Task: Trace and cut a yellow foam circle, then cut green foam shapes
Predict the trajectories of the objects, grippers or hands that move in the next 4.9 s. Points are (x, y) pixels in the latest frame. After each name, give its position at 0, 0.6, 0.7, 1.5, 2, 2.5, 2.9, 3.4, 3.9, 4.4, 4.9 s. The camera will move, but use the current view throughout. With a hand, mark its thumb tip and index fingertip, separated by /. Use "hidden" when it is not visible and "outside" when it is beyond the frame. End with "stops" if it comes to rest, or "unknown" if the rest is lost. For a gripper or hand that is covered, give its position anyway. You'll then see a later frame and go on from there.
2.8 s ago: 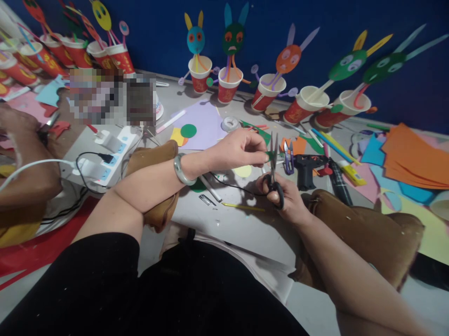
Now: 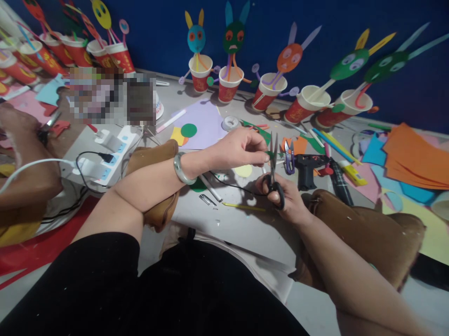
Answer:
black-handled scissors: (273, 172) (274, 172) (274, 171) (273, 172) (274, 166) (281, 164) (279, 164) (278, 164) (278, 164) (279, 164) (290, 164)
small green foam circle: (271, 154) (271, 154) (268, 154) (270, 154) (264, 148) (232, 145) (230, 147) (231, 146) (231, 146) (231, 146) (253, 141)
left hand: (266, 160)/(257, 163) (268, 156)/(260, 160) (274, 138)/(260, 157) (266, 158)/(257, 163) (262, 147)/(255, 152) (227, 144)/(229, 147) (226, 145)/(225, 150) (226, 145)/(224, 149) (226, 147)/(224, 150) (227, 147)/(224, 149) (250, 142)/(245, 139)
right hand: (267, 195)/(268, 194) (268, 194)/(269, 194) (268, 193)/(270, 194) (266, 194)/(267, 194) (264, 181)/(267, 190) (270, 176)/(271, 186) (268, 177)/(268, 185) (264, 176)/(268, 186) (271, 179)/(269, 187) (271, 178)/(268, 186) (279, 178)/(272, 185)

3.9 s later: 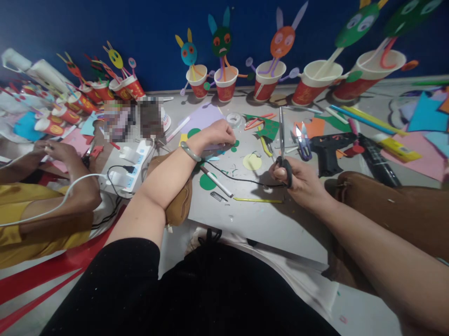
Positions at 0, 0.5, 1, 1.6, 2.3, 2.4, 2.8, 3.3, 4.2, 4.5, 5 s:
black-handled scissors: (283, 151) (283, 151) (294, 149) (298, 145) (306, 143) (307, 143) (285, 155) (283, 154) stops
small green foam circle: (236, 143) (235, 143) (254, 134) (277, 160) (282, 157) (282, 155) (279, 139) stops
left hand: (231, 144)/(229, 147) (232, 144)/(229, 146) (252, 135)/(245, 132) (280, 164)/(282, 150) (289, 160)/(273, 159) (291, 154)/(272, 156) (288, 134)/(268, 145) (287, 137)/(267, 145) (288, 135)/(269, 144) (289, 134)/(267, 144) (284, 138)/(269, 145)
right hand: (273, 167)/(280, 177) (273, 166)/(278, 176) (281, 164)/(282, 174) (269, 165)/(284, 168) (279, 158)/(286, 163) (280, 158)/(288, 163) (271, 181)/(268, 173) (270, 180)/(270, 177) stops

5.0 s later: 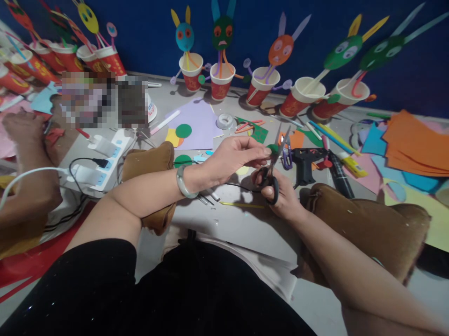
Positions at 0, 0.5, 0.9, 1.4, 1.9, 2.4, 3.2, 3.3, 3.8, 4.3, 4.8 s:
left hand: (278, 148)/(265, 153) (281, 147)/(262, 153) (277, 149)/(265, 153) (279, 150)/(264, 152) (284, 150)/(264, 153) (285, 151)/(262, 154) (281, 151)/(262, 153) (282, 153)/(262, 155) (281, 152)/(262, 154) (283, 135)/(260, 156) (279, 157)/(260, 157)

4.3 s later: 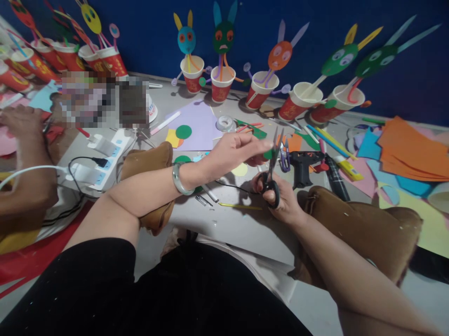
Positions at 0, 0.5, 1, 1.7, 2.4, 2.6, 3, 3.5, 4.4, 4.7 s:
left hand: (281, 138)/(259, 158) (277, 160)/(259, 159) (270, 160)/(257, 158) (267, 156)/(257, 158) (266, 156)/(256, 157) (270, 142)/(258, 155) (282, 157)/(259, 158) (271, 159)/(257, 160) (265, 156)/(257, 159) (267, 146)/(257, 158)

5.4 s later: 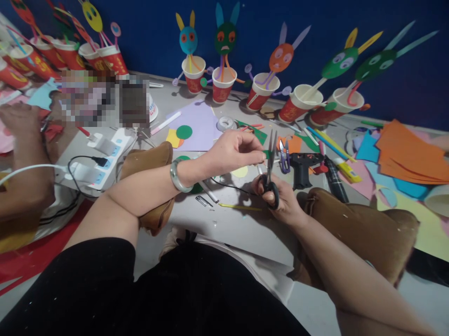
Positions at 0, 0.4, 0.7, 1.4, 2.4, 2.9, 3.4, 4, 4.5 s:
black-handled scissors: (269, 170) (269, 170) (269, 170) (270, 170) (269, 171) (268, 170) (268, 170) (267, 172) (288, 171)
small green foam circle: (267, 155) (267, 153) (267, 153) (267, 153) (265, 156) (248, 143) (263, 153) stops
left hand: (268, 157)/(259, 158) (266, 155)/(258, 157) (265, 155)/(257, 157) (266, 153)/(258, 158) (264, 156)/(258, 160) (248, 145)/(243, 146) (271, 147)/(257, 154) (259, 152)/(254, 155) (261, 151)/(255, 155)
right hand: (264, 196)/(262, 194) (264, 196)/(263, 194) (263, 194)/(264, 194) (268, 196)/(260, 193) (264, 196)/(262, 195) (258, 192)/(261, 193) (260, 192)/(262, 193) (263, 195)/(259, 195) (272, 188)/(270, 187)

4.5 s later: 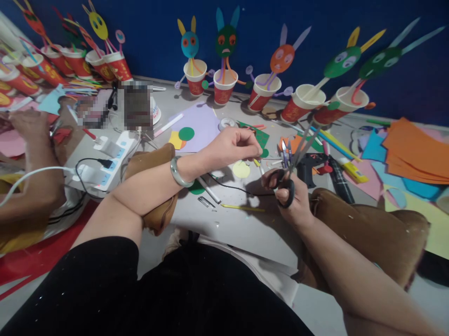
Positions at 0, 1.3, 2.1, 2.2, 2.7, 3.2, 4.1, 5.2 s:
black-handled scissors: (290, 171) (301, 166) (275, 170) (273, 169) (272, 170) (271, 170) (271, 169) (285, 161)
small green foam circle: (265, 153) (266, 176) (270, 151) (270, 152) (270, 153) (269, 153) (268, 153) (266, 159)
left hand: (261, 151)/(256, 156) (261, 173)/(258, 177) (267, 148)/(260, 154) (267, 149)/(261, 155) (267, 150)/(261, 157) (268, 152)/(260, 159) (266, 150)/(258, 157) (263, 154)/(258, 162)
right hand: (273, 189)/(272, 188) (265, 177)/(269, 178) (265, 193)/(264, 193) (266, 193)/(263, 194) (266, 193)/(262, 195) (265, 193)/(262, 195) (263, 191)/(264, 194) (271, 174)/(268, 189)

